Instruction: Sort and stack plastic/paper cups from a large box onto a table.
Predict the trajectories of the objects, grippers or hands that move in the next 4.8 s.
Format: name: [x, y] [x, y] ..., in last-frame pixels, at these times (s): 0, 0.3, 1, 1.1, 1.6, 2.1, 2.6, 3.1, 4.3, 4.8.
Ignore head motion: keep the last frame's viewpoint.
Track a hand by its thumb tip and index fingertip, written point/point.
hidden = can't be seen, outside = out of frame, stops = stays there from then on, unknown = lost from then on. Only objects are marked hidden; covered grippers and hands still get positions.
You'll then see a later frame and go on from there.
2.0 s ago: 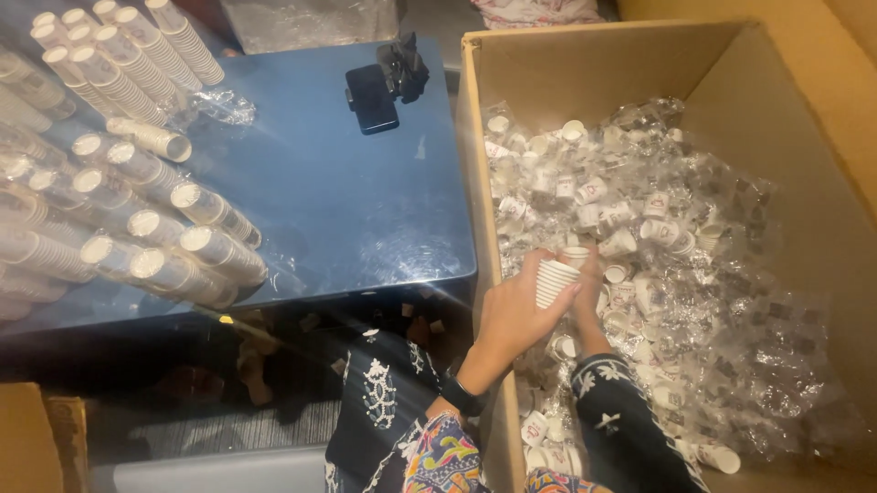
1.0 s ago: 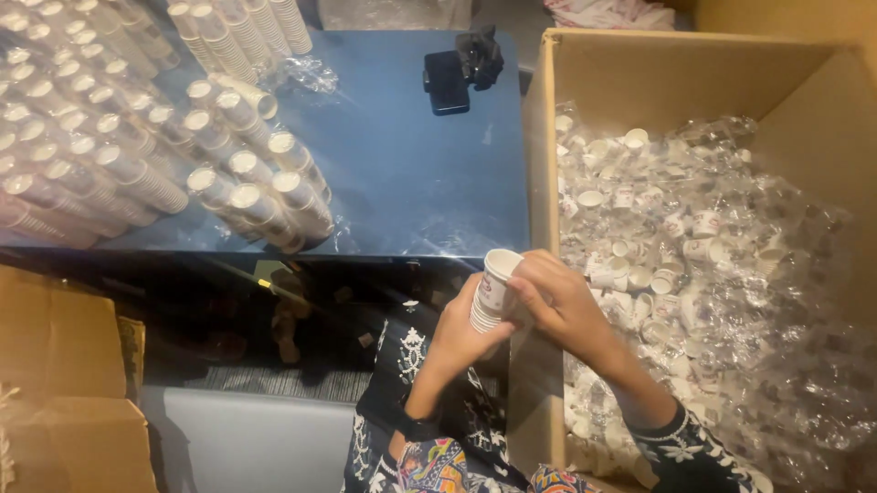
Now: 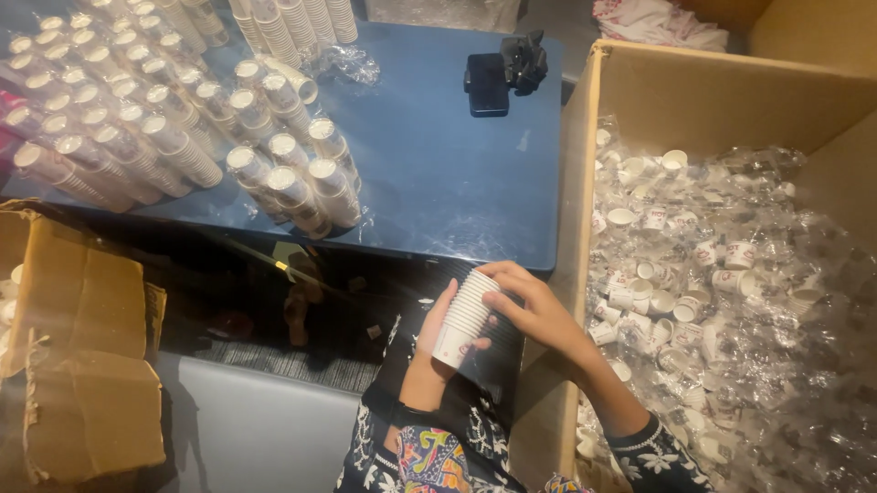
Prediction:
tall stack of white paper cups: [465, 318] [469, 288] [470, 283] [469, 274] [485, 240] [478, 233] [491, 232] [486, 232] [499, 227] [504, 225]
white printed paper cups: hidden hidden hidden hidden hidden [637, 289] [629, 210] [499, 210] hidden hidden
left hand: [452, 282]/[483, 290] [426, 289]/[447, 283] [500, 296]/[474, 254] [498, 285]/[472, 246] [505, 252]/[483, 226] [502, 246]/[476, 230] [508, 248]/[477, 226] [503, 246]/[477, 221] [514, 247]/[485, 224] [519, 245]/[489, 223]
right hand: [488, 297]/[483, 292] [503, 280]/[500, 276] [508, 272]/[494, 257] [514, 266]/[502, 250] [639, 255]/[636, 248] [622, 310]/[630, 287] [617, 216]/[623, 202] [490, 223]/[505, 204] [624, 314]/[620, 309] [603, 335]/[592, 320]

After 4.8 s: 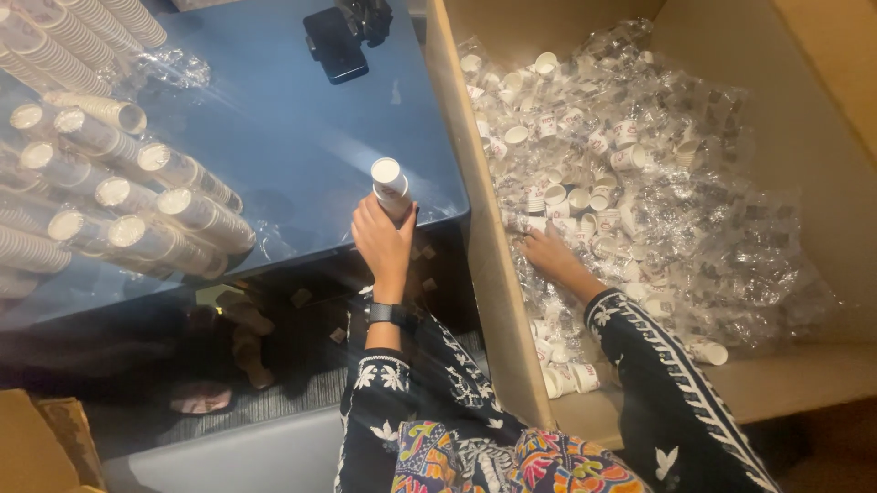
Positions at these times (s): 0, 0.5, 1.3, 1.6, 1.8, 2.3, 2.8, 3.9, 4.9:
tall stack of white paper cups: [392, 190] [397, 187] [388, 185] [386, 186] [386, 182] [389, 175] [393, 184] [389, 173] [381, 161]
white printed paper cups: [528, 226] [493, 85] hidden hidden hidden hidden hidden hidden hidden
white printed paper cups: hidden hidden hidden [547, 242] [525, 246] [553, 115] [386, 158] hidden hidden
left hand: [415, 205]/[376, 194] [420, 200]/[381, 189] [414, 200]/[374, 188] [411, 201]/[372, 188] [412, 198]/[371, 184] [414, 192]/[375, 178] stops
right hand: [531, 256]/[518, 246] [485, 105]/[497, 67] [568, 222]/[563, 212] [551, 258]/[550, 239] [530, 262]/[526, 234] [547, 138]/[556, 99] [381, 151]/[390, 118] [570, 84]/[555, 59] [522, 223]/[535, 221]

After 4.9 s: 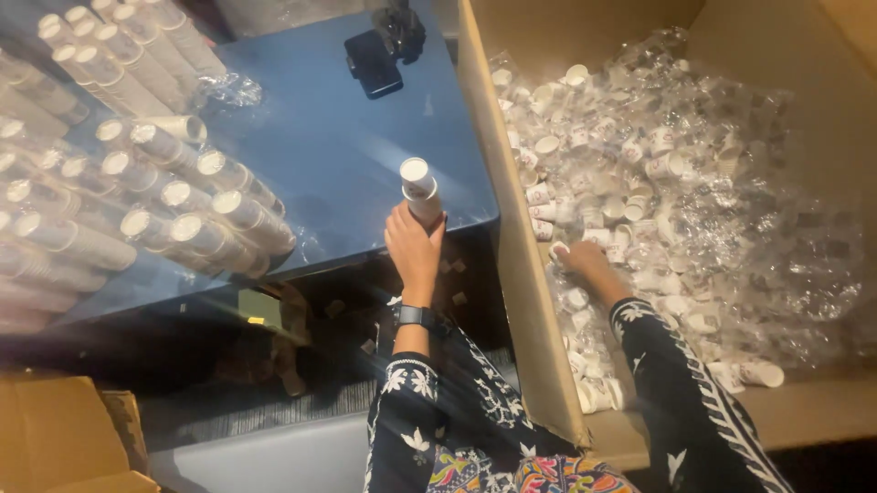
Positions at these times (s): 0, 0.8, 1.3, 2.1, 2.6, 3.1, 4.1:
white printed paper cups: [560, 253] [605, 151] [544, 156] [412, 165] hidden hidden hidden
white printed paper cups: hidden hidden hidden hidden [559, 240] [574, 146] hidden
right hand: [556, 255]/[570, 253] [604, 147]/[602, 122] unknown

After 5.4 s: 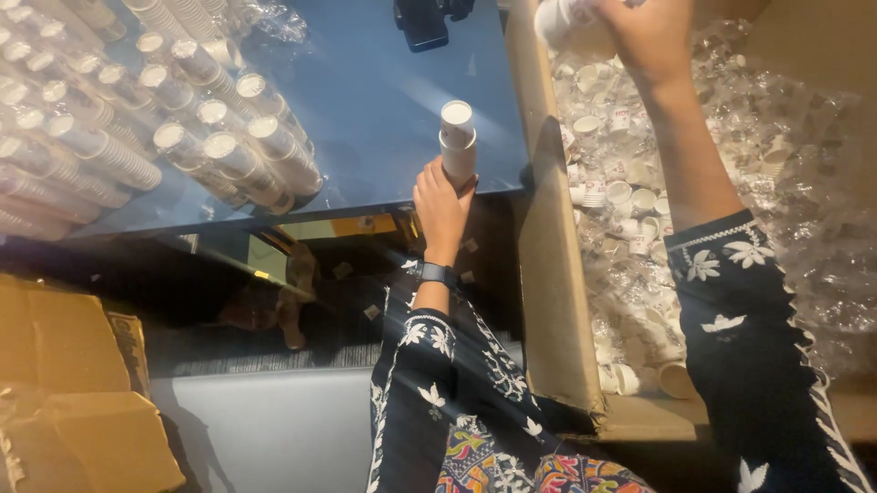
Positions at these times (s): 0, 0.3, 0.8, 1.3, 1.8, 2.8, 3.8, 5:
tall stack of white paper cups: [458, 145] [457, 148] [458, 158] [459, 145] [432, 150] [438, 146] [438, 146] [426, 188]
white printed paper cups: hidden [518, 33] [443, 116] hidden hidden hidden hidden hidden
clear plastic sleeve: hidden hidden hidden hidden hidden [441, 226] [404, 107] [426, 193]
left hand: [475, 176]/[441, 157] [474, 177]/[441, 158] [475, 174]/[445, 164] [476, 180]/[442, 159] [457, 192]/[412, 166] [438, 262]/[437, 257] [411, 109]/[422, 110] [403, 153]/[403, 154]

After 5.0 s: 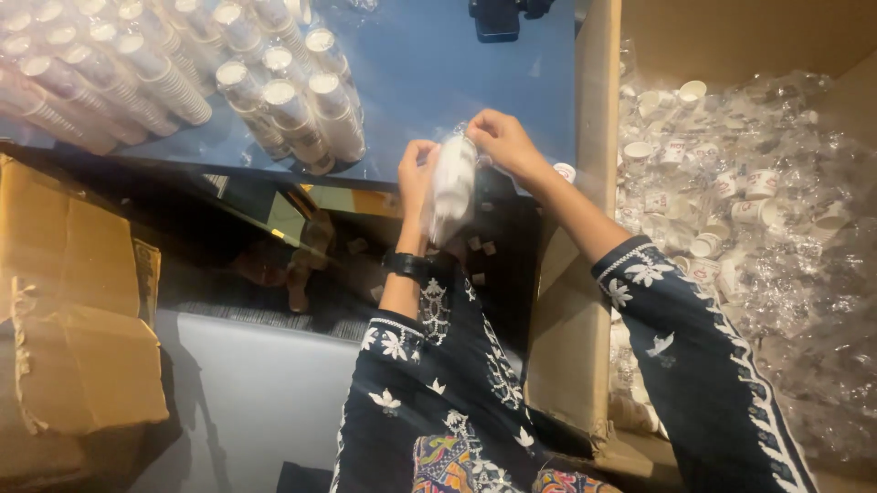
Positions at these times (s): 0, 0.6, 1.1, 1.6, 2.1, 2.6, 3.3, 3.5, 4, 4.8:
tall stack of white paper cups: [454, 185] [452, 239] [505, 94] [447, 156] [419, 121] [423, 108] [419, 118] [434, 106] [388, 174] [360, 117]
clear plastic sleeve: [451, 192] [454, 249] [504, 91] [446, 142] [424, 122] [423, 101] [419, 114] [435, 102] [387, 173] [360, 116]
bunch of wrapped cup stacks: [295, 99] [295, 99] [295, 99] [295, 99] [295, 99] [295, 99] [295, 99] [295, 99] [295, 99] [273, 104]
left hand: [439, 149]/[438, 150] [409, 192]/[410, 179] [419, 172]/[415, 147] [444, 108]/[453, 94] [421, 130]/[421, 124] [403, 101]/[397, 86] [408, 140]/[416, 115] [420, 157]/[410, 106] [408, 187]/[375, 153] [333, 159]/[222, 162]
right hand: [468, 137]/[469, 138] [472, 179]/[465, 170] [508, 23]/[507, 16] [460, 108]/[461, 99] [453, 175]/[437, 154] [432, 136]/[425, 129] [437, 150]/[420, 119] [431, 135]/[435, 107] [419, 151]/[413, 168] [370, 165]/[374, 123]

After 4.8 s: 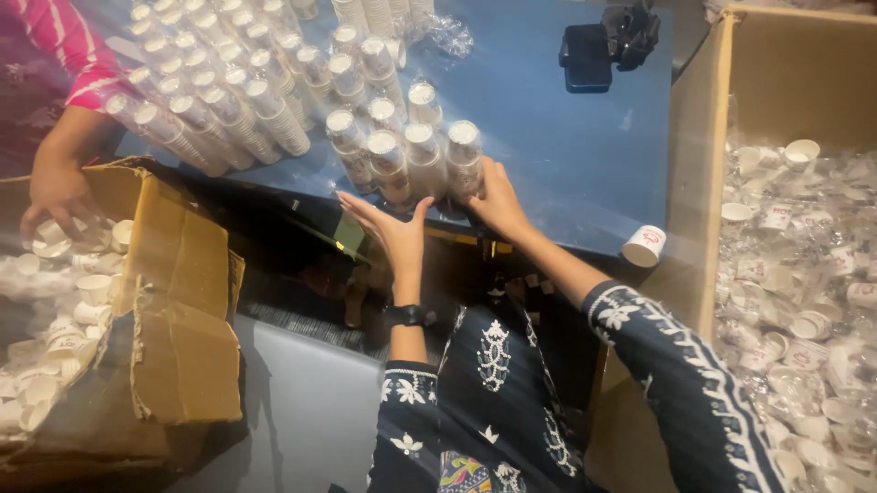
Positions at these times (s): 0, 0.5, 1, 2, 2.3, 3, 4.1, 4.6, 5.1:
tall stack of white paper cups: [465, 162] [444, 136] [439, 125] stops
single paper cup with red logo: [644, 245] [644, 245] [644, 245] [580, 225] [595, 257] [590, 195] [597, 198] [590, 200] [600, 205]
white printed paper cups: hidden hidden hidden hidden hidden hidden [601, 175] [582, 186] [587, 188]
clear plastic sleeve: [465, 162] [444, 136] [439, 125] stops
bunch of wrapped cup stacks: [392, 155] [389, 143] [388, 131] stops
left hand: [433, 195]/[340, 192] [432, 192]/[346, 171] [420, 176]/[346, 172] [544, 241]/[539, 226] [607, 256]/[605, 226] [590, 203]/[562, 162] [600, 208]/[575, 165] [595, 209]/[574, 160] [599, 205]/[573, 172]
right hand: [466, 200]/[474, 161] [429, 197]/[469, 132] [455, 193]/[469, 146] [575, 236]/[556, 195] [628, 284]/[599, 217] [724, 346]/[719, 312] [628, 177]/[596, 155] [602, 209]/[577, 165] [798, 211]/[768, 208]

